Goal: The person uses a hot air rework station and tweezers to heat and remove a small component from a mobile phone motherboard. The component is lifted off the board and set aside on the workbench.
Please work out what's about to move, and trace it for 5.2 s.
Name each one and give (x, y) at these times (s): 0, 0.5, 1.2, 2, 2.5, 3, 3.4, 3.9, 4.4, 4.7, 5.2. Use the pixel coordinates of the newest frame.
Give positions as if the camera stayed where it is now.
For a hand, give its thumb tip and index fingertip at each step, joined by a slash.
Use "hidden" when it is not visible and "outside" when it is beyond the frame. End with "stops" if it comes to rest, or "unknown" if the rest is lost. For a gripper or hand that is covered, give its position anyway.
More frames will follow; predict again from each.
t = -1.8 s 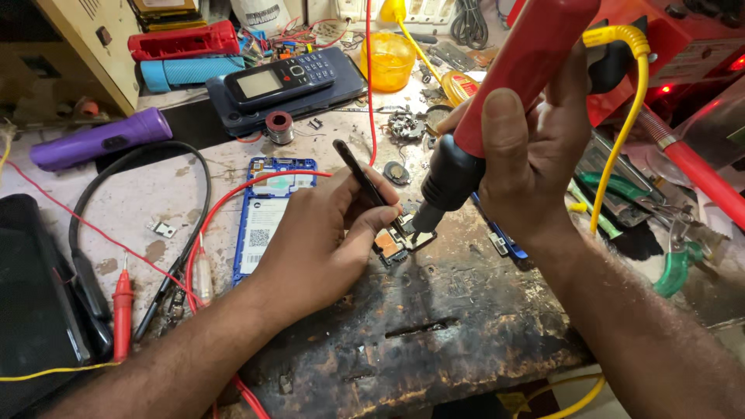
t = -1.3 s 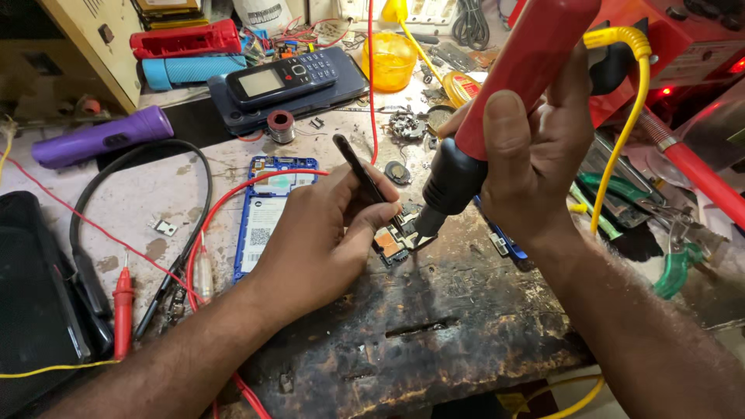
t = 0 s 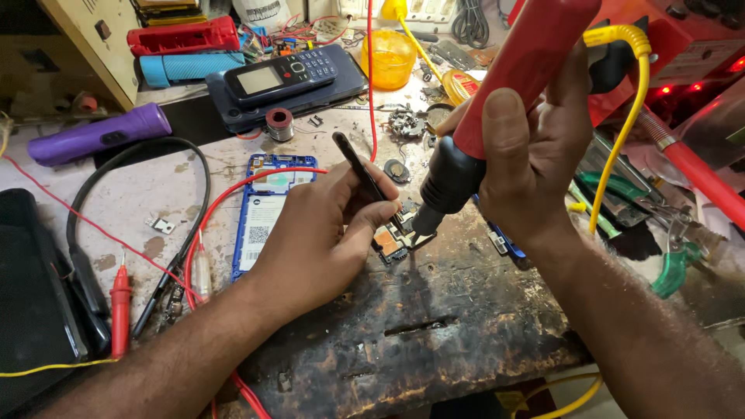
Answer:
right hand: (495, 103)/(527, 42) (500, 100)/(529, 42) (496, 105)/(535, 39) (497, 104)/(532, 40) (496, 102)/(534, 36) (500, 107)/(533, 39) (499, 101)/(531, 39) (505, 99)/(540, 37) (513, 94)/(538, 36) stops

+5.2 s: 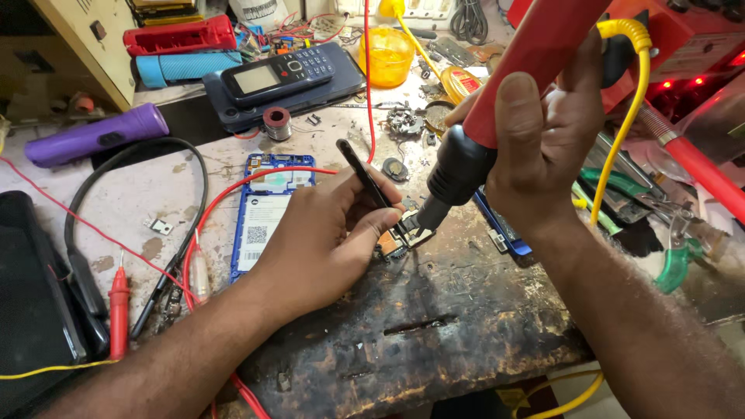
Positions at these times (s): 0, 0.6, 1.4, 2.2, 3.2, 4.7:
black metal tweezers: (370, 186) (370, 186) (354, 169) stops
left hand: (390, 215)/(389, 198) (391, 215)/(390, 200) (371, 197)/(368, 186) stops
right hand: (511, 90)/(538, 30) (512, 93)/(537, 33) (514, 105)/(548, 33) (505, 100)/(542, 35) stops

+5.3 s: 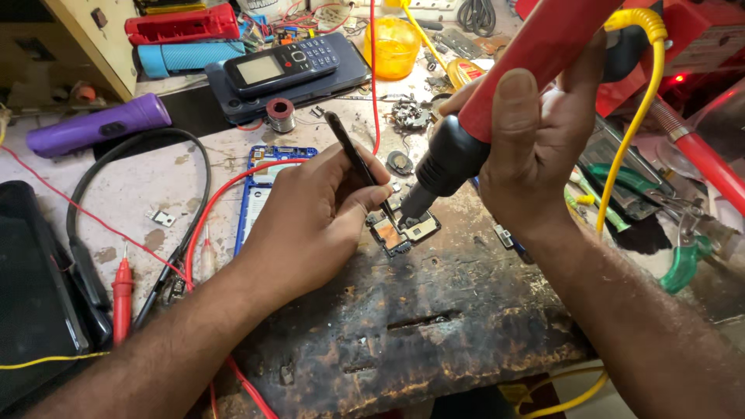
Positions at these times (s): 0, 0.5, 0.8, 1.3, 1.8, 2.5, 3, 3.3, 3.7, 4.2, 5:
right hand: (513, 93)/(562, 20) (509, 91)/(554, 24) (513, 84)/(560, 17) (511, 88)/(554, 22) (513, 92)/(561, 19) (512, 89)/(561, 19) (515, 87)/(565, 16) (520, 80)/(575, 16) (511, 85)/(568, 13) (517, 77)/(577, 8) (522, 75)/(583, 9)

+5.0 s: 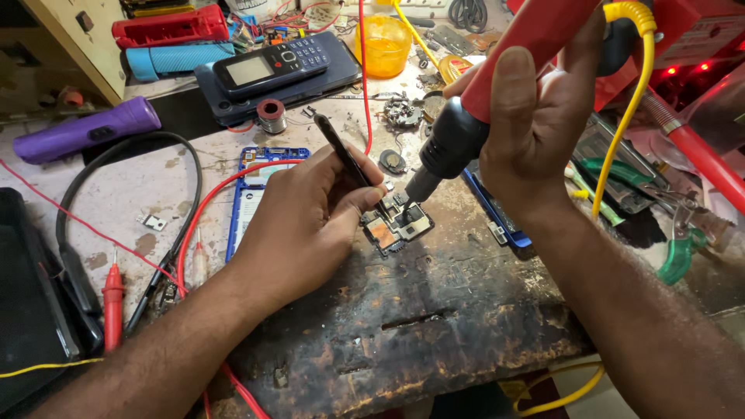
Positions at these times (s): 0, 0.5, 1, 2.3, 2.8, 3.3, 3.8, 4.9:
red and black hot air gun: (497, 78) (501, 76) (500, 77) (492, 90) (488, 94) stops
right hand: (510, 71)/(570, 4) (515, 62)/outside (517, 53)/outside (504, 61)/outside (503, 65)/outside (496, 73)/(532, 4) (500, 73)/(528, 13) (506, 70)/(526, 8)

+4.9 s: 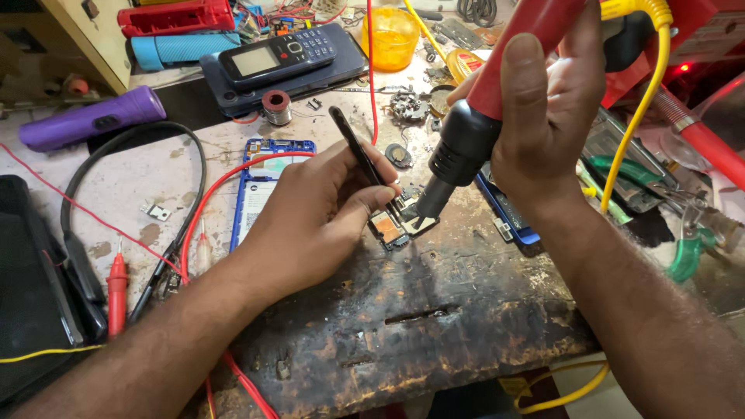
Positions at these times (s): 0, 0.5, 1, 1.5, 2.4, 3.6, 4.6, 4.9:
red and black hot air gun: (495, 86) (493, 86) (490, 88) (493, 82) (497, 79) (508, 72) (500, 75) (496, 74)
black metal tweezers: (364, 162) (367, 161) (366, 160) (353, 153) (385, 168) (419, 188) (306, 95) (327, 112)
phone motherboard with copper patch: (403, 219) (403, 219) (403, 219) (403, 219) (413, 230) (415, 235) (403, 236) (403, 236)
left hand: (380, 191)/(385, 178) (385, 192)/(386, 179) (383, 188)/(384, 177) (377, 174)/(372, 149) (368, 222)/(367, 185) (437, 272)/(391, 206) (329, 125)/(343, 134) (374, 143)/(376, 134)
right hand: (520, 61)/outside (521, 57)/outside (514, 56)/(529, 0) (525, 43)/(529, 4) (525, 37)/(524, 2) (543, 35)/outside (548, 46)/outside (538, 51)/outside

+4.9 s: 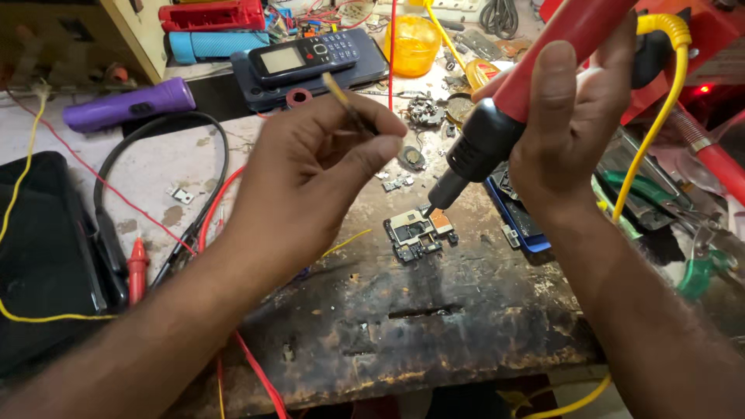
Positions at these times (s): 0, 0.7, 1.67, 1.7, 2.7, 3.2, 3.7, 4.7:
black metal tweezers: (354, 115) (344, 237) (331, 256) (331, 257) (388, 210) (385, 229) (390, 234) (393, 233)
left hand: (396, 147)/(398, 139) (371, 248)/(362, 232) (315, 283)/(322, 247) (309, 286)/(321, 246) (403, 233)/(379, 195) (353, 250)/(359, 232) (363, 256)/(365, 239) (366, 255)/(370, 238)
right hand: (558, 68)/outside (544, 68)/(585, 16) (553, 83)/(594, 18) (552, 84)/(594, 18) (548, 78)/(592, 15) (550, 77)/(591, 19) (548, 76)/(590, 15) (559, 75)/(606, 15)

